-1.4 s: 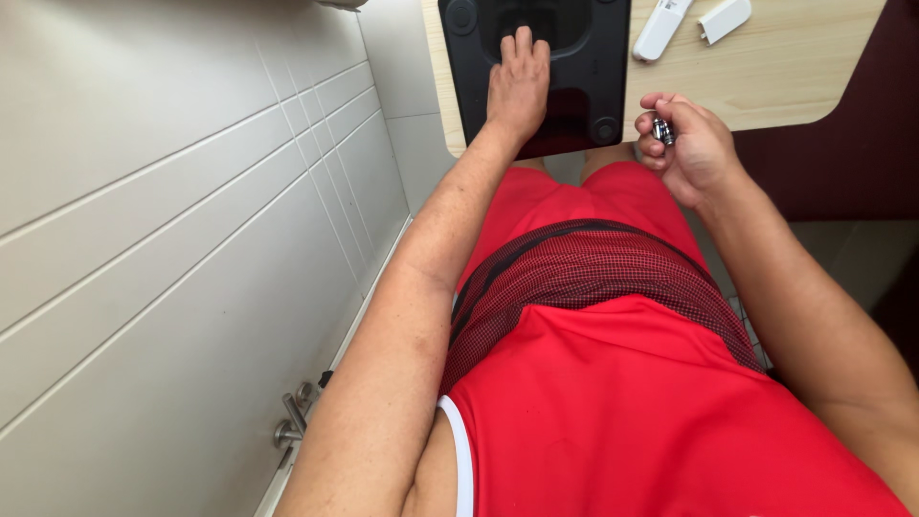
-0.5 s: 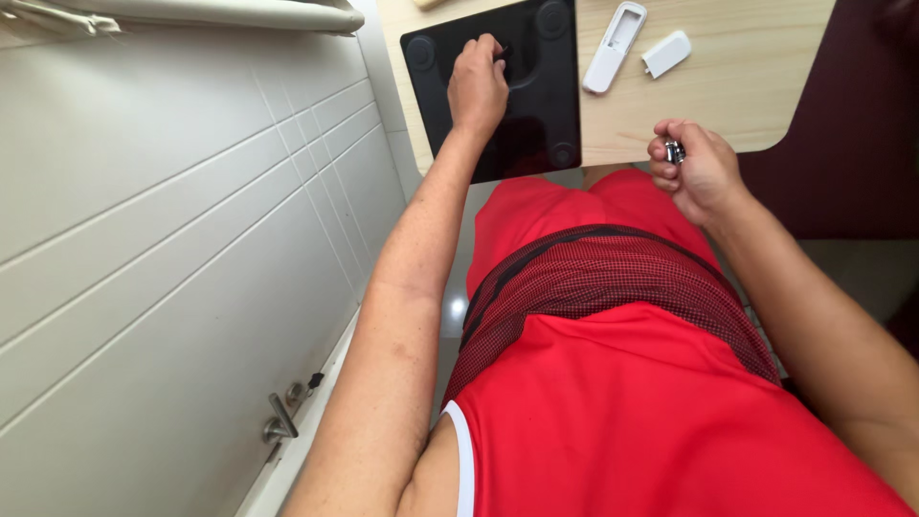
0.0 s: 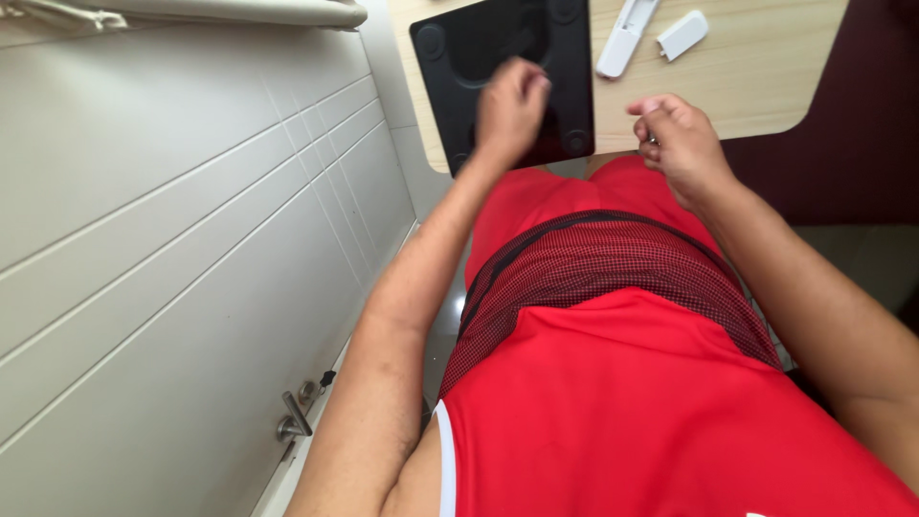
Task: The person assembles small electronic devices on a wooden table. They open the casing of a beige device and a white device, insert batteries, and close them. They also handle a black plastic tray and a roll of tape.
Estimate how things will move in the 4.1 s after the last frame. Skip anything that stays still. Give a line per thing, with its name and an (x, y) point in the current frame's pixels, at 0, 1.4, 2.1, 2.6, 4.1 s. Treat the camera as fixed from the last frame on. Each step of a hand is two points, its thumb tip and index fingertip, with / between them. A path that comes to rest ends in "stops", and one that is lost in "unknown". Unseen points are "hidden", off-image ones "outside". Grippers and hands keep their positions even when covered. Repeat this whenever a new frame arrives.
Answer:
black and silver battery: (652, 139) (587, 129) (560, 101) (561, 102) (545, 86)
left hand: (544, 75)/(539, 71) (522, 158)/(520, 128) (508, 155)/(535, 104) (504, 157)/(533, 106) (538, 156)/(536, 162)
right hand: (643, 112)/(633, 114) (595, 124)/(596, 129) (566, 92)/(578, 98) (570, 143)/(574, 101) (557, 141)/(556, 144)

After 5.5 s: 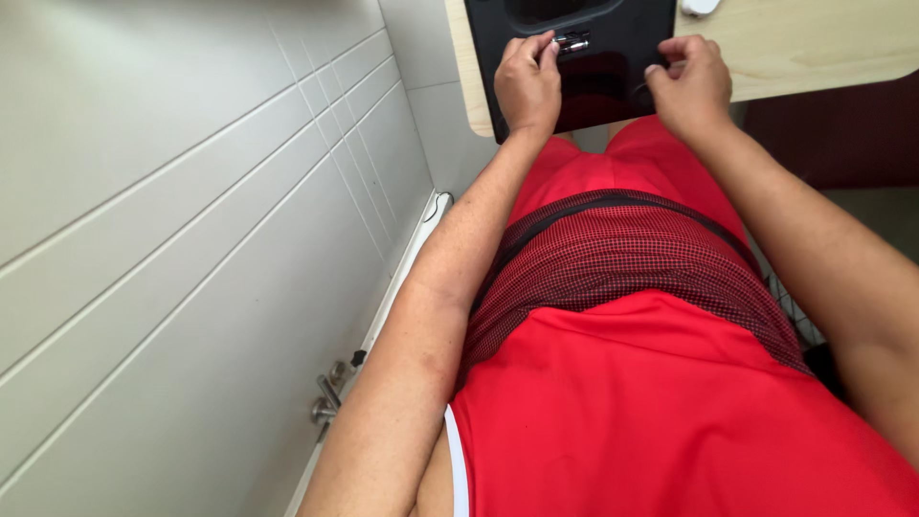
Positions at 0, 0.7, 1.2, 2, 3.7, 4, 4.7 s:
black battery cover: hidden hidden hidden hidden hidden (559, 3) outside
black and silver battery: (564, 39) (565, 33) (571, 30) (583, 26) hidden hidden hidden
left hand: (551, 41)/(551, 35) (547, 39)/(546, 41) (557, 70)/(546, 26) (578, 85)/(581, 23) (531, 82)/(554, 19) (534, 77)/(555, 19) unknown

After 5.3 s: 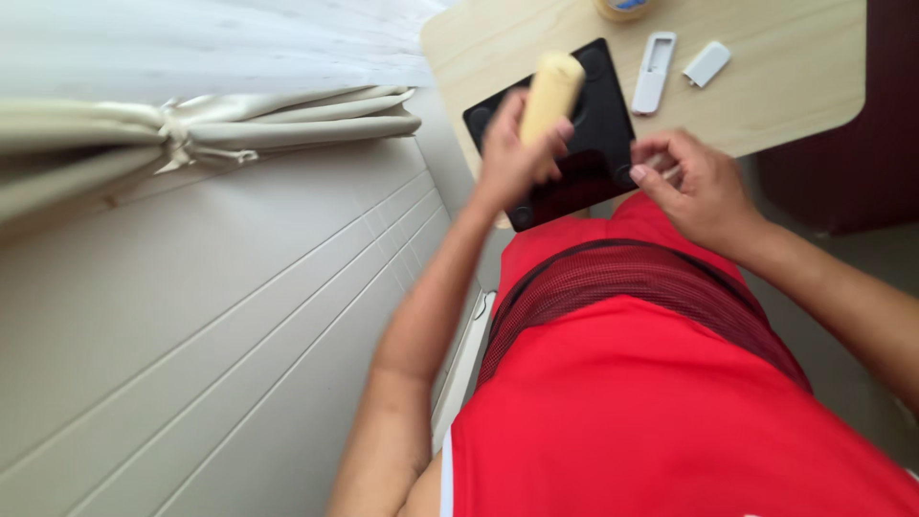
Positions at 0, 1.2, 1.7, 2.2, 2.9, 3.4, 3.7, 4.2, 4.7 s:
beige remote control: (550, 101) (520, 115) (585, 108) (647, 124) (610, 150) (614, 132) (621, 138) (624, 127) (594, 146)
beige battery cover: hidden (527, 91) (607, 99) hidden hidden hidden hidden hidden hidden
black and silver battery: hidden hidden hidden hidden hidden hidden hidden outside (711, 95)
left hand: (564, 124)/(548, 102) (537, 143)/(505, 107) (614, 142)/(577, 112) (656, 147)/(657, 130) (637, 161)/(621, 145) (647, 140)/(631, 136) (654, 145)/(639, 138) (650, 141)/(639, 123) (612, 181)/(612, 150)
right hand: (636, 169)/(641, 150) (536, 109)/(536, 63) (629, 89)/(638, 60) (667, 95)/(657, 84) outside unknown

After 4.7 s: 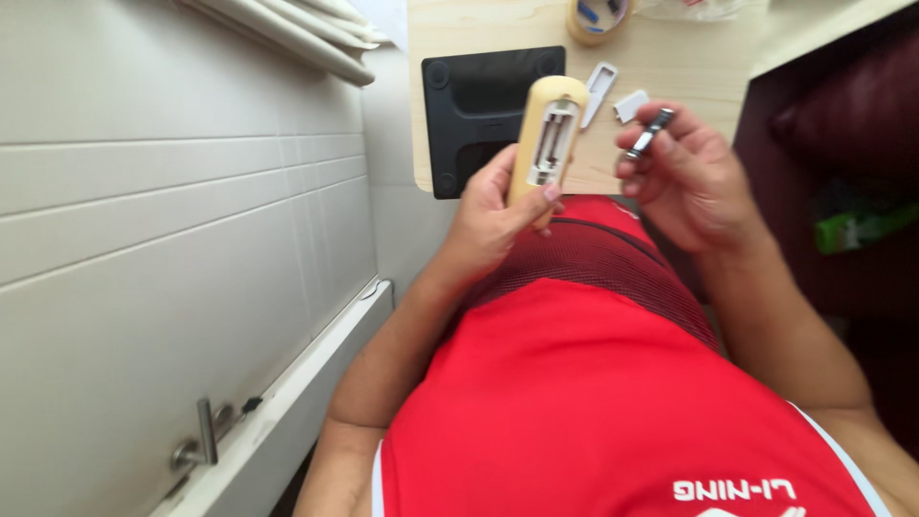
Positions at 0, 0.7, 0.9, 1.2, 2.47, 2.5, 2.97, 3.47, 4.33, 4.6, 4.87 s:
beige remote control: (546, 146) (479, 148) (472, 159) (465, 165) (450, 194) (450, 194) (469, 212) (495, 201) (509, 156) (524, 147) (512, 156)
beige battery cover: hidden hidden hidden hidden hidden hidden (459, 188) (489, 177) hidden hidden hidden
black and silver battery: (649, 134) (574, 148) (562, 157) (551, 156) (460, 200) (462, 200) (475, 223) (509, 204) (515, 146) (528, 136) (518, 145)
left hand: (555, 184)/(559, 157) (494, 201)/(494, 160) (485, 210)/(488, 164) (475, 217)/(481, 166) (461, 218)/(460, 216) (462, 220)/(460, 217) (471, 239)/(468, 215) (501, 217)/(492, 207) (520, 157)/(523, 165) (530, 147)/(534, 153) (524, 151)/(528, 156)
right hand: (666, 135)/(649, 117) (589, 147)/(589, 139) (575, 153)/(574, 147) (567, 156)/(559, 144) (472, 196)/(470, 187) (473, 196)/(472, 188) (498, 214)/(505, 177) (558, 152)/(554, 131) (572, 9)/(573, 5) unknown

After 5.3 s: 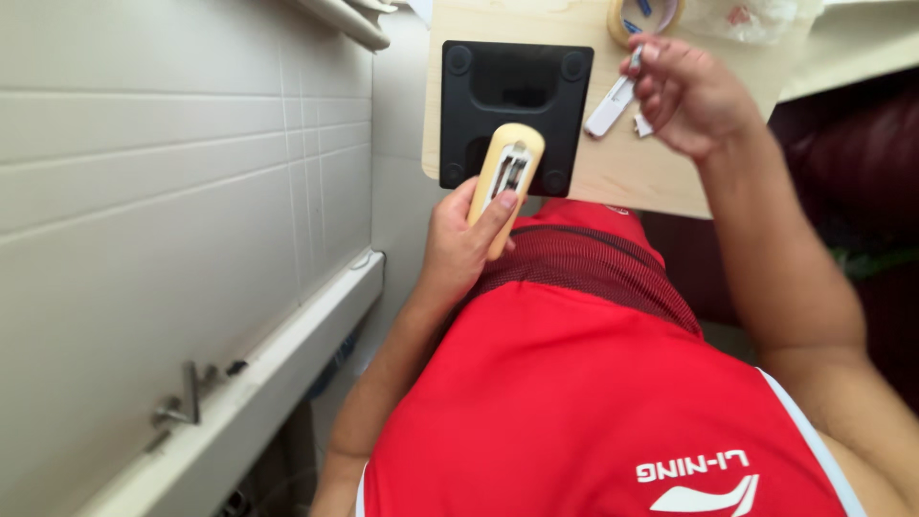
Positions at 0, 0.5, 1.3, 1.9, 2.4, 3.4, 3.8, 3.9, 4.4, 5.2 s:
beige remote control: (504, 184) (361, 236) (318, 275) (435, 252) (548, 203) (425, 199) (354, 248) (368, 270) (514, 270) (747, 125)
beige battery cover: hidden (438, 172) (426, 210) hidden hidden (496, 181) (434, 212) (436, 228) (530, 240) (726, 118)
black and silver battery: (514, 174) (462, 190) hidden hidden (560, 198) (497, 163) hidden hidden hidden hidden
black and silver battery: (636, 60) (454, 218) (436, 242) (482, 232) (550, 193) (487, 163) hidden hidden hidden hidden
left hand: (511, 191)/(517, 193) (446, 223)/(442, 214) (408, 268)/(409, 244) (467, 242)/(470, 244) (545, 213)/(549, 215) (439, 166)/(483, 187) (422, 242)/(430, 236) (419, 259)/(427, 251) (509, 254)/(507, 228) (586, 195)/(581, 184)
right hand: (652, 49)/(643, 46) (460, 233)/(481, 235) (407, 251)/(447, 212) (513, 211)/(502, 198) (579, 170)/(570, 162) (521, 166)/(525, 154) (447, 211)/(448, 203) (440, 230)/(448, 211) (538, 238)/(544, 213) (739, 145)/(755, 143)

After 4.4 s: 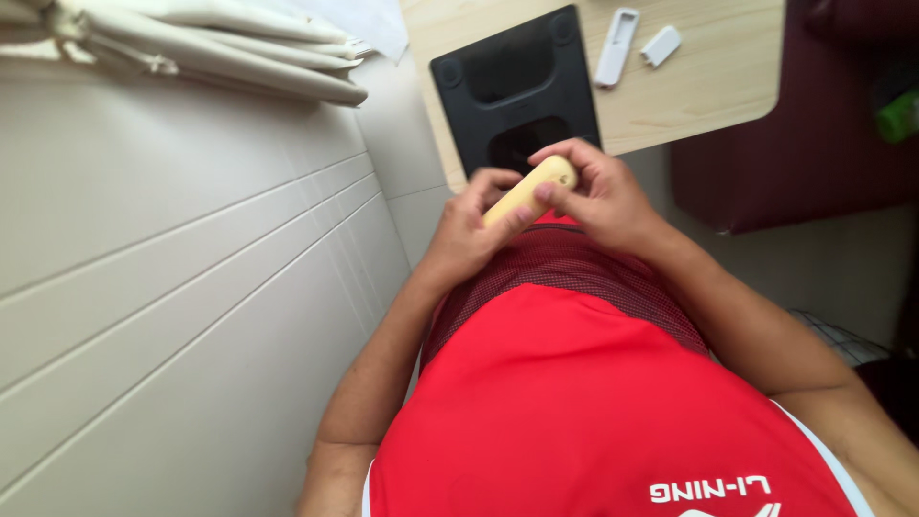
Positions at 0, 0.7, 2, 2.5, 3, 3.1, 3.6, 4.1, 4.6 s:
beige remote control: (528, 195) outside outside stops
beige battery cover: (540, 188) (682, 7) outside outside outside outside outside hidden hidden
white remote control: (616, 47) (616, 47) (616, 47) (616, 47) (616, 47) (616, 47) (578, 30) (589, 57) (471, 114)
blue batteries: hidden hidden hidden hidden hidden outside (750, 112) (703, 66) (553, 99)
left hand: (525, 204)/(513, 184) (574, 122)/(566, 117) (555, 99)/(548, 101) (561, 102)/(554, 103) (585, 90)/(563, 76) (585, 72)/(562, 55) (569, 51)/(561, 29) (604, 81)/(600, 59) (496, 140)/(487, 114)
right hand: (546, 179)/(542, 155) (708, 23)/(722, 15) outside unknown

